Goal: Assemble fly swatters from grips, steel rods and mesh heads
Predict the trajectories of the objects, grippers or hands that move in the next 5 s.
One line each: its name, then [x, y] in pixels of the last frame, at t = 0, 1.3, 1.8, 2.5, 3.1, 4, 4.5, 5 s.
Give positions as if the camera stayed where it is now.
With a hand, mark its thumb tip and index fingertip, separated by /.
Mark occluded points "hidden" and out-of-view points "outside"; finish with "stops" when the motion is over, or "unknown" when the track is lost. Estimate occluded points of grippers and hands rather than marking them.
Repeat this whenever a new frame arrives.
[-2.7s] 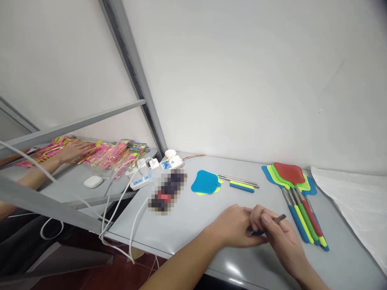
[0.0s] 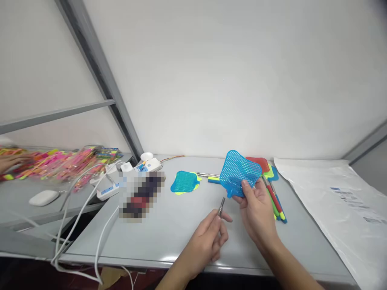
blue grip: hidden [214, 280] outside outside [220, 239] [228, 185] [228, 187] [228, 198]
telescopic steel rod: [221, 208] [228, 227] [225, 227] [228, 239] [225, 231] [216, 168] [214, 174] [216, 183]
blue mesh swatter head: [239, 173] [247, 183] [245, 185] [246, 191] [247, 189] [198, 140] [192, 153] [198, 158]
left hand: [219, 216]/[230, 220] [225, 233]/[244, 251] [225, 239]/[235, 244] [224, 244]/[238, 270] [226, 241]/[225, 265] [213, 164]/[221, 164] [205, 168]/[217, 172] [204, 169]/[213, 169]
right hand: [246, 181]/[246, 172] [254, 192]/[256, 179] [251, 195]/[253, 180] [254, 203]/[255, 184] [247, 203]/[255, 183] [227, 186]/[222, 185] [228, 189]/[224, 189] [228, 196]/[226, 208]

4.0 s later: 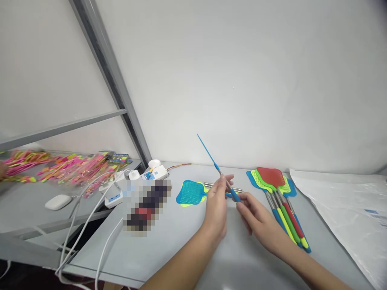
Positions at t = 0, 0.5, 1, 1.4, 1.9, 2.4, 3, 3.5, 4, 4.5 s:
blue grip: [238, 201] [239, 202] [238, 215] [259, 255] hidden hidden hidden hidden hidden [304, 226]
telescopic steel rod: [226, 180] [222, 186] [225, 197] [234, 206] [222, 201] [212, 194] [211, 207] [212, 197] [201, 176] [198, 164]
blue mesh swatter head: [206, 150] [199, 163] [206, 168] [218, 176] [187, 160] [150, 142] [129, 159] [119, 139] [123, 121] [125, 103]
left hand: [222, 177]/[231, 176] [213, 179]/[226, 185] [212, 180]/[222, 180] [228, 190]/[236, 197] [209, 178]/[216, 182] [201, 175]/[208, 188] [231, 215]/[249, 230] [196, 179]/[206, 188] [234, 191]/[248, 205] [219, 167]/[230, 176]
right hand: [238, 202]/[232, 200] [239, 205]/[234, 204] [238, 213]/[237, 226] [236, 208]/[237, 223] [241, 223]/[253, 244] [256, 235]/[276, 257] [272, 252]/[279, 269] [295, 259]/[299, 274] [281, 232]/[281, 239] [298, 226]/[301, 234]

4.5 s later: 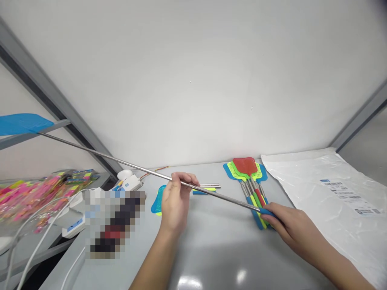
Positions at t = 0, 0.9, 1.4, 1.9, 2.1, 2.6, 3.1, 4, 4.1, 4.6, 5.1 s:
blue grip: [269, 213] [255, 211] [251, 215] [259, 205] [260, 205] [253, 208] [262, 206] [240, 213] [229, 217] [223, 212] [271, 194]
telescopic steel rod: [158, 175] [153, 188] [168, 187] [179, 190] [182, 191] [188, 201] [198, 198] [205, 203] [213, 210] [207, 203] [262, 172]
blue mesh swatter head: [21, 124] [42, 148] [61, 148] [75, 169] [75, 171] [97, 190] [117, 188] [154, 189] [181, 192] [178, 184] [250, 148]
left hand: [177, 175]/[191, 182] [201, 189]/[194, 206] [213, 193]/[204, 212] [188, 184]/[183, 204] [190, 184]/[186, 202] [197, 195]/[192, 212] [148, 184]/[156, 201] [156, 188]/[155, 182] [175, 190]/[173, 184] [179, 184]/[179, 178] [239, 198]/[243, 199]
right hand: [264, 215]/[267, 221] [251, 214]/[250, 218] [247, 218]/[245, 220] [256, 210]/[253, 207] [259, 209]/[258, 208] [250, 211]/[248, 206] [259, 212]/[256, 206] [235, 218]/[232, 216] [228, 220]/[227, 222] [217, 213]/[221, 228] [268, 184]/[262, 188]

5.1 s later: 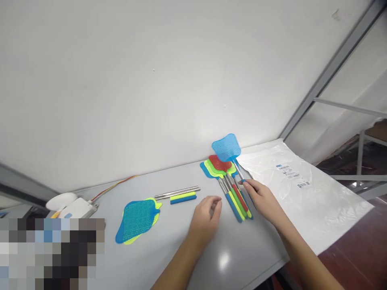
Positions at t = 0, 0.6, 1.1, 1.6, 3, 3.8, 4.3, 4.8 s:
blue grip: [248, 190] [246, 200] [246, 199] [245, 199] [246, 205] stops
telescopic steel rod: [239, 171] [234, 177] [235, 177] [235, 178] stops
blue mesh swatter head: [226, 147] [224, 160] [226, 160] [227, 163] stops
left hand: [222, 201]/[225, 200] [219, 203]/[223, 202] [213, 201]/[217, 200] [210, 202]/[213, 202] [152, 226]/[155, 221] [151, 226]/[154, 221] [149, 226]/[152, 221] [173, 207]/[176, 201]
right hand: [245, 181]/[239, 185] [243, 184]/[237, 182] [250, 195]/[245, 195] [247, 200]/[245, 197] [244, 193]/[242, 193] [238, 187]/[241, 192] [241, 188]/[241, 192] [229, 178]/[228, 183]

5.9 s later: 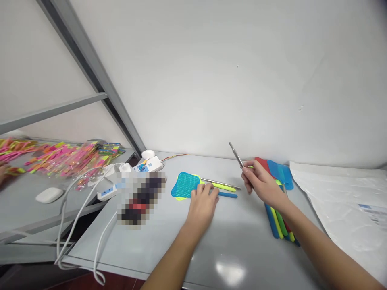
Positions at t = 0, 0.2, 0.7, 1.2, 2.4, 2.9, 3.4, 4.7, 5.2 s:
telescopic steel rod: [239, 162] [259, 167] [272, 183] [258, 188] [209, 214] [194, 205] [185, 200] [212, 208] [217, 210]
blue grip: [227, 194] [229, 200] [232, 210] [232, 212] [197, 225] [192, 235] [187, 241] hidden hidden
blue mesh swatter head: [185, 185] [185, 185] [185, 185] [185, 185] [185, 185] [185, 185] [185, 185] [228, 167] [233, 169]
left hand: [217, 198]/[219, 195] [220, 205]/[223, 204] [237, 215]/[234, 212] [238, 213]/[239, 214] [174, 198]/[193, 210] [183, 200]/[198, 217] [188, 214]/[191, 226] [212, 218]/[216, 238] [216, 220]/[219, 243]
right hand: [245, 168]/[244, 171] [261, 171]/[258, 179] [255, 179]/[263, 201] [237, 188]/[245, 209] [223, 181]/[215, 215] [210, 188]/[207, 221] [189, 177]/[186, 177] [233, 158]/[229, 159] [238, 160]/[233, 162]

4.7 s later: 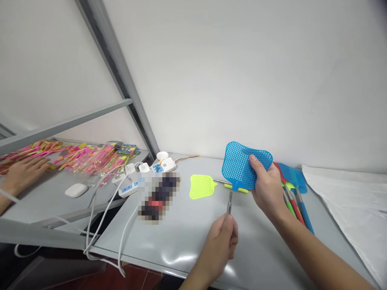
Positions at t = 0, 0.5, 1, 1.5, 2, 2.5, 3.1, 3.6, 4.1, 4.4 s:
telescopic steel rod: [230, 204] [235, 205] [229, 207] [231, 207] [245, 215] [258, 207] [288, 177] [282, 181] [291, 183] [288, 177]
blue grip: hidden hidden [217, 270] [221, 264] [237, 263] [237, 262] [239, 209] [209, 225] [213, 227] [213, 229]
blue mesh swatter head: [245, 166] [250, 167] [241, 168] [241, 170] [254, 179] [274, 174] [352, 143] [354, 147] [371, 147] [362, 137]
left hand: [230, 214]/[234, 234] [235, 215]/[239, 237] [227, 212]/[229, 238] [235, 214]/[237, 232] [243, 219]/[246, 241] [259, 205]/[259, 223] [283, 185]/[267, 195] [254, 200]/[241, 213] [255, 203]/[244, 217] [253, 203]/[245, 216]
right hand: [251, 157]/[246, 158] [257, 158]/[251, 160] [243, 160]/[242, 168] [247, 161]/[247, 172] [246, 198]/[242, 207] [262, 189]/[257, 196] [294, 171]/[284, 174] [296, 170]/[286, 173] [300, 176]/[286, 180] [270, 187]/[259, 189]

